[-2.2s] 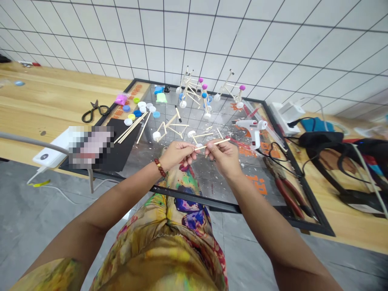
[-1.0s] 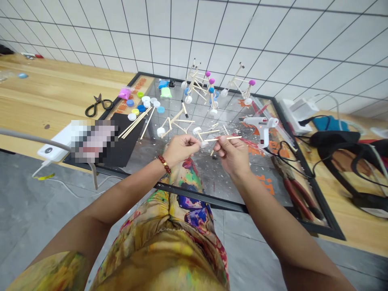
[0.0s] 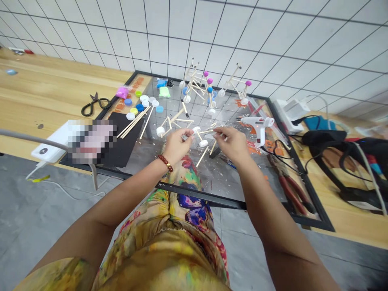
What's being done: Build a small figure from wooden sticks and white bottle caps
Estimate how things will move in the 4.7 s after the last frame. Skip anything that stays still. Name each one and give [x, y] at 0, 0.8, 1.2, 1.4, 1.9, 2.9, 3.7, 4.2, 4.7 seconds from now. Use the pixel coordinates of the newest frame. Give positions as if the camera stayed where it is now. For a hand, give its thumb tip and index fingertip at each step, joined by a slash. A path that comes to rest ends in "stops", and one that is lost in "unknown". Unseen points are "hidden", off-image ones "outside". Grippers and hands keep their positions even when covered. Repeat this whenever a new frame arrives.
wooden stick: [223, 135] [212, 136] [212, 138] [214, 137] [212, 137] [211, 137] [210, 138] [208, 140] [207, 140]
left hand: [192, 138]/[194, 134] [203, 141]/[196, 138] [205, 135]/[204, 140] [205, 136]/[201, 142] [202, 138]/[204, 143] [205, 140]/[202, 148] [201, 138]/[199, 146] [198, 141]/[195, 147] [200, 141]/[194, 149]
right hand: [213, 134]/[211, 132] [209, 134]/[206, 137] [211, 135]/[207, 144] [213, 136]/[209, 141] [210, 137]/[207, 136] [212, 135]/[205, 135] [210, 137]/[205, 139] stops

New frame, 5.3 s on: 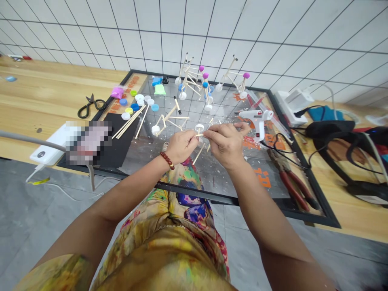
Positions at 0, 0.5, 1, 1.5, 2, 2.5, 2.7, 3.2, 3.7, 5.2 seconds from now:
left hand: [197, 137]/[194, 145] [203, 135]/[204, 135] [197, 135]/[202, 134] [196, 139]/[201, 145] stops
right hand: [209, 133]/[202, 135] [207, 131]/[204, 134] [208, 132]/[203, 134] [211, 133]/[202, 136] [209, 133]/[200, 135] [210, 133]/[202, 136] [211, 132]/[203, 136] [212, 133]/[204, 136] [209, 132]/[202, 134] [201, 134]/[206, 140]

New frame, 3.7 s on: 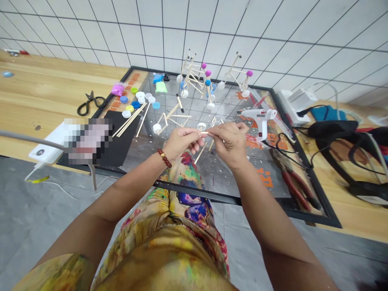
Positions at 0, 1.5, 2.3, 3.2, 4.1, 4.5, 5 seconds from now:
left hand: [205, 135]/[205, 140] [203, 141]/[204, 142] [203, 129]/[205, 129] [199, 132]/[202, 137] [201, 133]/[202, 136] [204, 136]/[204, 143] [204, 136]/[197, 148]
right hand: [211, 131]/[204, 133] [203, 132]/[208, 139] [195, 132]/[200, 138] [199, 133]/[203, 140] [202, 131]/[206, 139] [206, 129]/[208, 133] [204, 131]/[208, 136]

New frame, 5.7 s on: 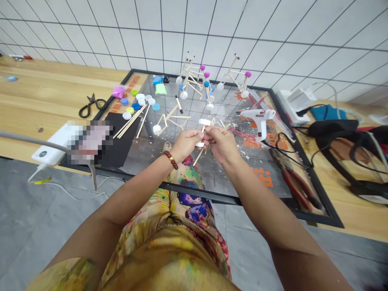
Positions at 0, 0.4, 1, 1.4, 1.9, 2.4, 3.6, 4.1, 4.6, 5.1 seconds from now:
right hand: [204, 128]/[205, 132] [204, 129]/[208, 133] [203, 131]/[212, 137] [204, 129]/[206, 130] [203, 129]/[208, 135] [204, 129]/[208, 132] [205, 128]/[212, 135] [204, 129]/[209, 133] [202, 129]/[208, 134] [205, 127]/[208, 130]

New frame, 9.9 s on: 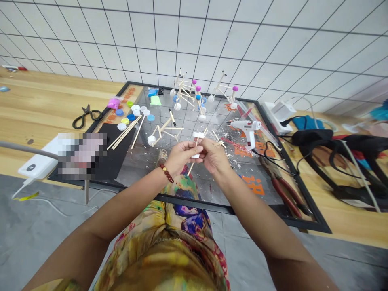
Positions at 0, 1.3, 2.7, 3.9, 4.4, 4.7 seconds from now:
wooden stick: hidden hidden hidden [217, 144] [210, 145] [206, 147]
stick axle with two white bottle caps: [196, 145] [196, 146] [197, 145] [193, 142] [186, 139] [191, 141]
left hand: [204, 145]/[198, 148] [202, 146]/[199, 150] [199, 145]/[199, 150] [194, 140]/[194, 144] [185, 139]/[189, 140] [191, 139]/[191, 137]
right hand: [196, 140]/[196, 142] [194, 141]/[199, 145] [195, 139]/[199, 144] [198, 139]/[201, 141] [190, 144]/[194, 144] [187, 147]/[190, 146]

